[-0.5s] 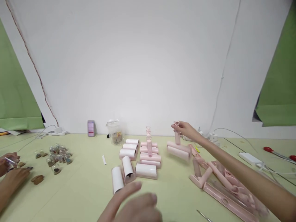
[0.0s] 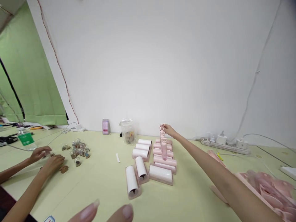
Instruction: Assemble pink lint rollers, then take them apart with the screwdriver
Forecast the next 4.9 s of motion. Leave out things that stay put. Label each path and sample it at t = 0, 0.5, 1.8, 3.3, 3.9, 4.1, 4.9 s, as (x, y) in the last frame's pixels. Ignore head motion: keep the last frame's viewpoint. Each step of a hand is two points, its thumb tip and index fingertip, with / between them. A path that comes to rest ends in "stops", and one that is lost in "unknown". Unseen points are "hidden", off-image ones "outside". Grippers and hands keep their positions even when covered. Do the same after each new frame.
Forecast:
white adhesive roll: (160, 173) (160, 173) (164, 182) (213, 216) outside outside (194, 202)
translucent roller cover: (160, 181) (160, 181) (165, 191) (180, 189) stops
round pink end cap: hidden hidden hidden (199, 203) (195, 195) (196, 196) (175, 184)
right hand: (159, 127)/(158, 125) (158, 127)/(158, 125) (168, 189)/(165, 177) (207, 193)/(199, 197) (203, 207)/outside (202, 210)/outside (217, 189)/(198, 190)

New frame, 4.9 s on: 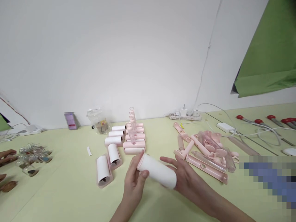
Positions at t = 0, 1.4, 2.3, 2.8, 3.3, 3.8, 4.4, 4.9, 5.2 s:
white adhesive roll: (157, 171) (158, 169) (145, 162) (150, 166) (158, 170) (154, 175) (174, 208) (173, 218) (165, 190)
pink roller frame: (182, 132) (182, 132) (167, 157) (162, 165) (167, 167) (165, 179) (186, 220) outside (177, 188)
left hand: (147, 170)/(145, 153) (157, 149)/(159, 149) (139, 148)/(141, 146) (143, 151)/(145, 148) (154, 154)/(150, 149) (173, 185)/(160, 155) outside/(181, 199) outside/(186, 209) (175, 208)/(170, 167)
right hand: (174, 155)/(160, 160) (162, 149)/(158, 134) (165, 146)/(160, 150) (161, 151)/(156, 148) (165, 155)/(159, 150) (161, 161)/(162, 156) (200, 216)/(196, 214) (197, 220)/(193, 217) (182, 194)/(170, 176)

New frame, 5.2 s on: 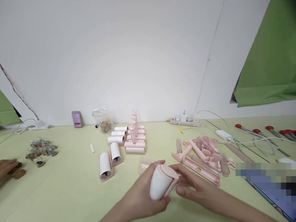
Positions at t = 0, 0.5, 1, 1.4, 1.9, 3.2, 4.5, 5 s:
white adhesive roll: (161, 183) (159, 159) (149, 170) (155, 175) (155, 174) (156, 176) (158, 182) (158, 183)
translucent roller cover: (147, 165) (152, 169) (147, 175) (151, 177) (152, 177) (149, 179) (159, 183) (155, 189)
pink roller frame: (172, 183) (160, 150) (149, 167) (155, 167) (155, 167) (156, 169) (160, 173) (160, 176)
pink tube handle: (179, 146) (179, 146) (179, 146) (179, 146) (179, 146) (149, 159) (159, 164) (157, 167)
pink heart-loop plug: (231, 162) (231, 162) (231, 162) hidden hidden hidden (229, 160) (175, 143)
left hand: (168, 199)/(166, 164) (149, 177)/(143, 152) (151, 180)/(145, 155) (150, 180)/(147, 160) (150, 180)/(146, 160) (152, 182)/(148, 165) (170, 155)/(167, 157) (169, 155)/(166, 158)
right hand: (175, 186)/(166, 172) (160, 151)/(155, 145) (149, 166)/(143, 158) (179, 137)/(180, 138) (174, 141)/(178, 142) (155, 160)/(156, 163) (225, 155)/(232, 159) (177, 143)/(174, 142)

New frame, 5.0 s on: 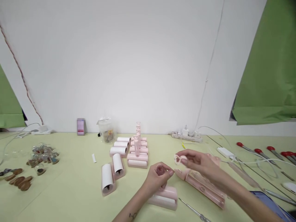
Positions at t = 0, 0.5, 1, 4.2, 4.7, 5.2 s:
pink heart-loop plug: (180, 159) (161, 163) (160, 166) hidden hidden hidden
left hand: (174, 171)/(170, 173) (172, 178)/(167, 179) (170, 179)/(167, 179) unknown
right hand: (182, 159)/(179, 157) (159, 167)/(159, 170) (155, 163)/(158, 168) unknown

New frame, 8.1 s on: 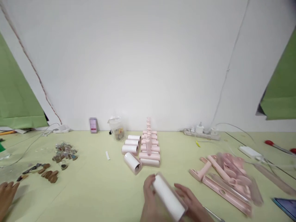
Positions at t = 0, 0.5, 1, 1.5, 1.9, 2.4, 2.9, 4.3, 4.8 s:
white adhesive roll: (169, 197) (182, 178) (188, 179) (203, 183) (193, 192) (189, 209) (176, 186) (172, 174) (175, 177)
translucent roller cover: (166, 205) (185, 182) (183, 175) (174, 182) (178, 185) stops
round pink end cap: hidden hidden hidden (191, 176) (177, 180) hidden hidden hidden hidden
round pink end cap: hidden hidden hidden (191, 188) (180, 195) outside (185, 203) (186, 178) (186, 182)
left hand: (174, 213)/(156, 180) (181, 165)/(172, 158) (184, 161)/(174, 151) (170, 188)/(163, 169) (179, 181)/(175, 173) (172, 176)/(178, 170) (166, 170)/(167, 163) (158, 166)/(164, 163) (164, 169)/(169, 169)

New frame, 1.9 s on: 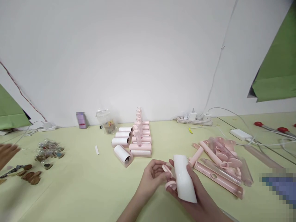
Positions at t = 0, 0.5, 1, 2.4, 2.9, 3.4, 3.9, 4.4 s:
white adhesive roll: (185, 178) (180, 195) (167, 174) (161, 165) (164, 169) (162, 174) (148, 172) (157, 163)
pink roller frame: (217, 178) (217, 178) (217, 178) (217, 178) (217, 178) (217, 178) (211, 177) hidden
round pink end cap: (171, 184) (174, 215) (175, 194) (176, 167) (175, 172) (167, 189) (150, 189) (162, 179)
left hand: (169, 171)/(166, 162) (161, 166)/(168, 159) (155, 161)/(157, 153) (147, 157)/(154, 153) (154, 160)/(159, 159) (153, 160)/(161, 160) (147, 156)/(151, 159) (150, 149)/(153, 150)
right hand: (186, 165)/(171, 163) (173, 173)/(162, 186) (181, 167)/(171, 174) (175, 171)/(171, 159) (177, 181)/(170, 162) (171, 193)/(159, 179) (200, 169)/(201, 170) unknown

